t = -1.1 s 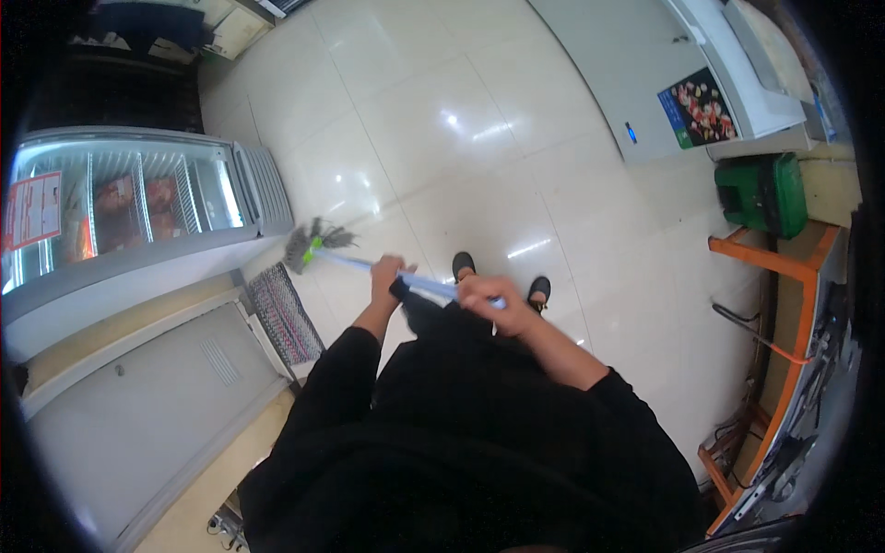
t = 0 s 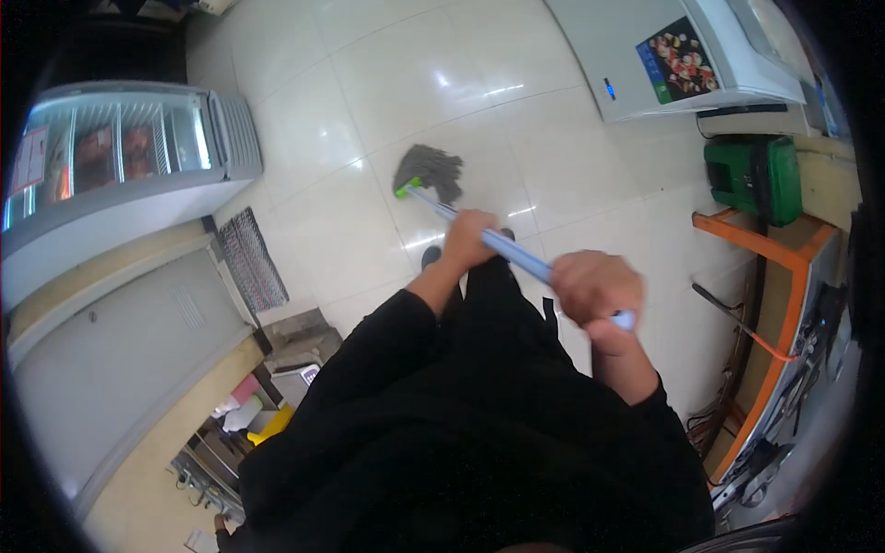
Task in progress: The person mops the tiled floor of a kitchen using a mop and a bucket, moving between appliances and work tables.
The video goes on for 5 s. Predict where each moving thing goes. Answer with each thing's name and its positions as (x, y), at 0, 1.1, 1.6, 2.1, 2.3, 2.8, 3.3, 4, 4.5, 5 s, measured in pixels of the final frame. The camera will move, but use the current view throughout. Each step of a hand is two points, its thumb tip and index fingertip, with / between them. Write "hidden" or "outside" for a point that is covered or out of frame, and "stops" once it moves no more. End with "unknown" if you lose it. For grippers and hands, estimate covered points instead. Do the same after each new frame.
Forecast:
blue-handled mop with gray string head: (445, 212) (396, 223) (453, 251) (399, 163) (510, 158) (489, 253) (334, 314) (533, 309) (531, 295) (588, 307)
left hand: (499, 237)/(489, 236) (445, 271)/(442, 269) (505, 310)/(508, 302) (431, 205)/(433, 203) (538, 207)/(532, 208) (531, 289)/(531, 288) (387, 308)/(385, 304) (566, 295)/(569, 290) (549, 283)/(561, 276) (598, 319)/(613, 312)
right hand: (589, 333)/(600, 323) (483, 363)/(497, 370) (582, 421)/(595, 424) (504, 268)/(518, 267) (611, 319)/(634, 315) (548, 461)/(576, 441) (452, 330)/(450, 342) (650, 447)/(642, 432) (612, 417)/(629, 413) (630, 478)/(647, 463)

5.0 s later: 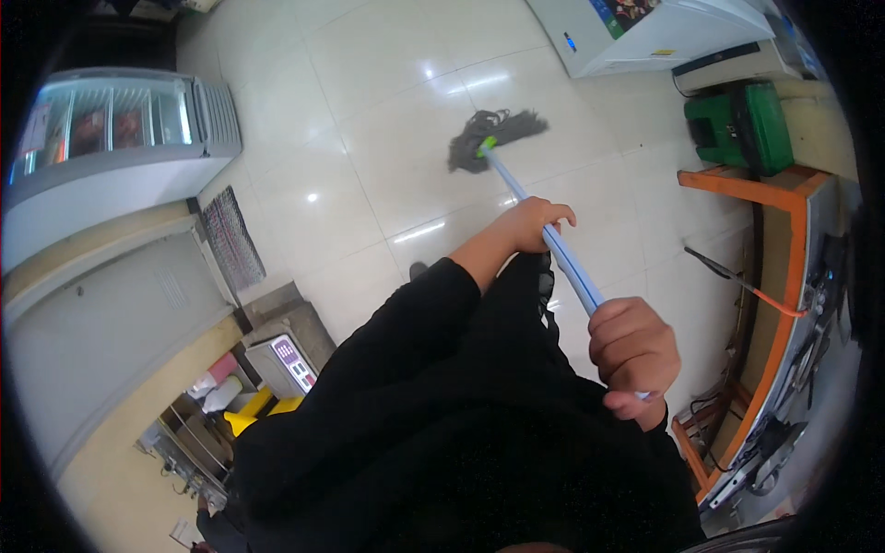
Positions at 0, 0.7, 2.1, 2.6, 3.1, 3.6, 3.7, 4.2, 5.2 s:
blue-handled mop with gray string head: (517, 189) (445, 256) (307, 342) (293, 359) (267, 521) (271, 526) (269, 533) (288, 552) outside
left hand: (554, 236)/(571, 226) (496, 284)/(504, 280) (379, 299)/(375, 276) (309, 469)/(307, 465) outside outside outside outside (391, 538)/(395, 532)
right hand: (593, 400)/(621, 382) (547, 409)/(559, 412) (287, 435)/(315, 420) (288, 355)/(300, 349) (228, 528)/(227, 520) (210, 538)/(212, 531) (216, 543)/(218, 536) outside outside

